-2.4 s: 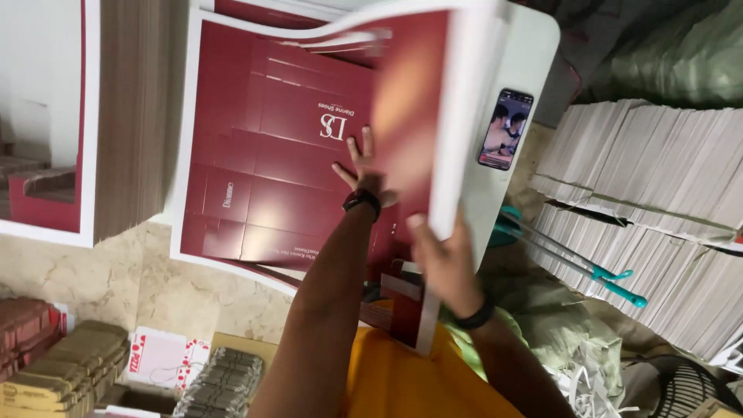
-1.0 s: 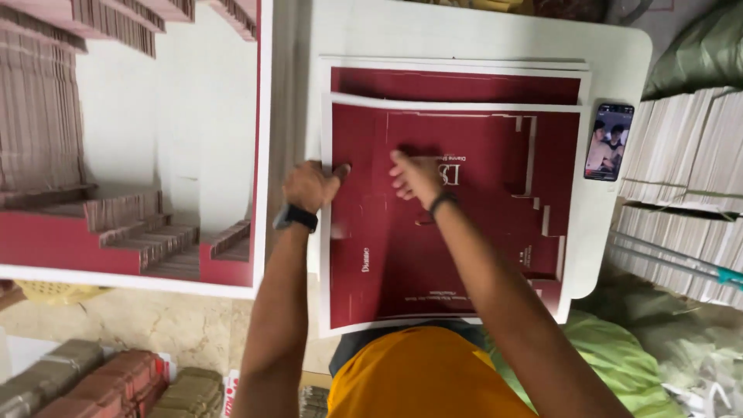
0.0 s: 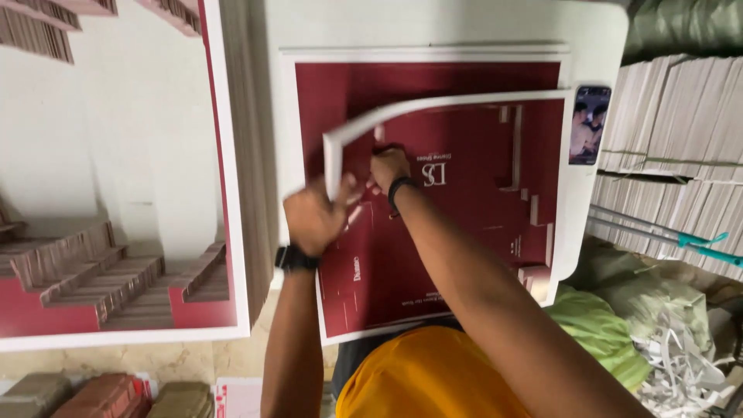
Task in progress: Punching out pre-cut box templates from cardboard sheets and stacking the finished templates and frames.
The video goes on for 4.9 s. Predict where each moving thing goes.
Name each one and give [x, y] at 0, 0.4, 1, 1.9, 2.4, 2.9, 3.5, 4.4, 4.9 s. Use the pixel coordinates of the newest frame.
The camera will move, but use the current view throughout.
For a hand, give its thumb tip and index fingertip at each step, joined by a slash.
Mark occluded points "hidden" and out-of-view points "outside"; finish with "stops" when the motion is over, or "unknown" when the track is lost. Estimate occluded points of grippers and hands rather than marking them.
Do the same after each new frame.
maroon cardboard frames with white border: [354, 168] [333, 171] [347, 167] [337, 171] [336, 171] [336, 178] [329, 160] [341, 166] [336, 165]
left hand: [347, 171]/[331, 187] [318, 209]/[307, 202] [341, 225]/[327, 233] [337, 263]/[319, 260] [340, 297]/[326, 302] [338, 309]/[335, 322] [369, 311]/[372, 323] [369, 311]/[343, 317] [347, 293]/[335, 292]
right hand: [370, 150]/[368, 166] [368, 157]/[370, 179] [343, 230]/[353, 244] [334, 282]/[353, 287] [349, 283]/[369, 296] [358, 314]/[382, 320] [359, 314]/[383, 324] [351, 320]/[373, 302] [352, 308]/[371, 309]

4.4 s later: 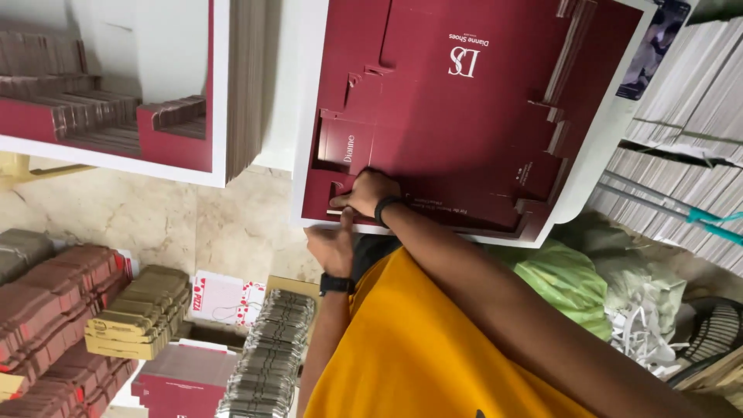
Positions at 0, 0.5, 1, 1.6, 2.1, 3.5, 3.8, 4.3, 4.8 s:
maroon cardboard frames with white border: [348, 41] [343, 36] [346, 26] [349, 25] [344, 23] [356, 14] outside [342, 13] [345, 13]
left hand: [350, 213]/[322, 215] [330, 186]/[318, 188] [332, 197]/[314, 211] [333, 193]/[317, 207] [326, 124]/[293, 116] [348, 107]/[341, 119] [319, 85]/[318, 103] [330, 105]/[295, 84] [319, 141]/[288, 122]
right hand: [328, 207]/[356, 199] [332, 200]/[352, 207] [337, 195]/[354, 206] [334, 201]/[348, 210] [418, 143]/[419, 153] [352, 123]/[362, 139] [347, 119]/[362, 143] [496, 166]/[502, 155] [529, 215]/[546, 197]

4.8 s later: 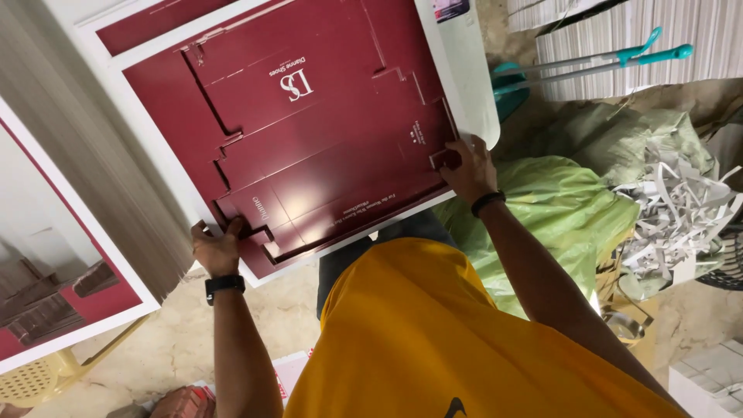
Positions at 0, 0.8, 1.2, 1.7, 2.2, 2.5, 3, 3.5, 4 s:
maroon cardboard frames with white border: [176, 122] [178, 125] [164, 129] [185, 133] [186, 139] [183, 125] [186, 122] [187, 126] [193, 125]
left hand: [238, 220]/[207, 220] [228, 225]/[207, 236] [197, 222]/[188, 229] [228, 231]/[211, 235] [228, 211]/[199, 218] [218, 125]/[136, 127] [226, 122]/[134, 107] [173, 109]/[118, 131] [191, 139]/[170, 130]
right hand: [446, 168]/[449, 144] [446, 169]/[454, 142] [460, 152]/[469, 131] [452, 165]/[461, 143] [435, 170]/[461, 107] [437, 168]/[466, 108] [439, 170]/[457, 113] [443, 169]/[450, 146] [444, 166]/[452, 142]

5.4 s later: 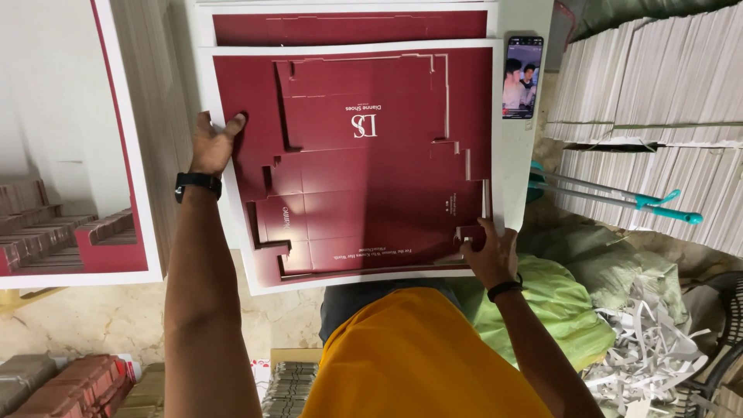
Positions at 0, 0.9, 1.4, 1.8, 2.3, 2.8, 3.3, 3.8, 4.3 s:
maroon cardboard frames with white border: [252, 128] [170, 112] [256, 163] outside outside outside outside outside outside
left hand: [241, 117]/[225, 115] [176, 124]/[154, 127] [250, 159]/[223, 173] outside outside outside outside outside outside
right hand: [466, 245]/[480, 223] [542, 260]/[570, 239] [509, 239]/[522, 212] [510, 212]/[527, 174] [161, 102]/[96, 20] outside outside outside outside

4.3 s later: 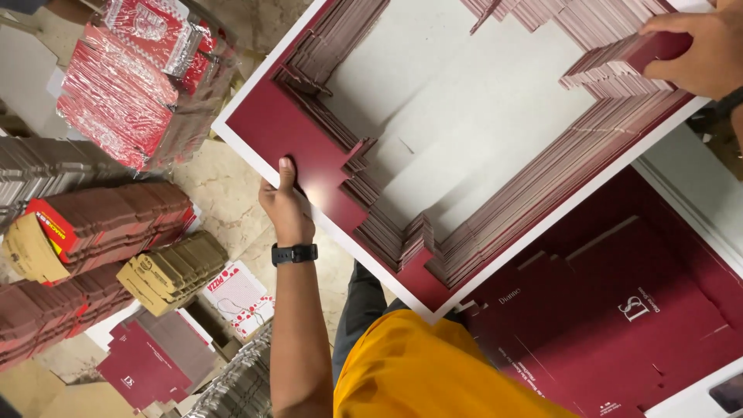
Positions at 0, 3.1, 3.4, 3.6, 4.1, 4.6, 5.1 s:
maroon Dianne Shoes box templates: [598, 325] [598, 325] [598, 325] [598, 325] [598, 325] [575, 300] [583, 324]
left hand: [286, 160]/[284, 159] [412, 247]/[418, 248] [415, 230]/[422, 240] [439, 256]/[435, 233] [528, 330]/[538, 308] [480, 283]/[476, 256] [538, 318]/[525, 294]

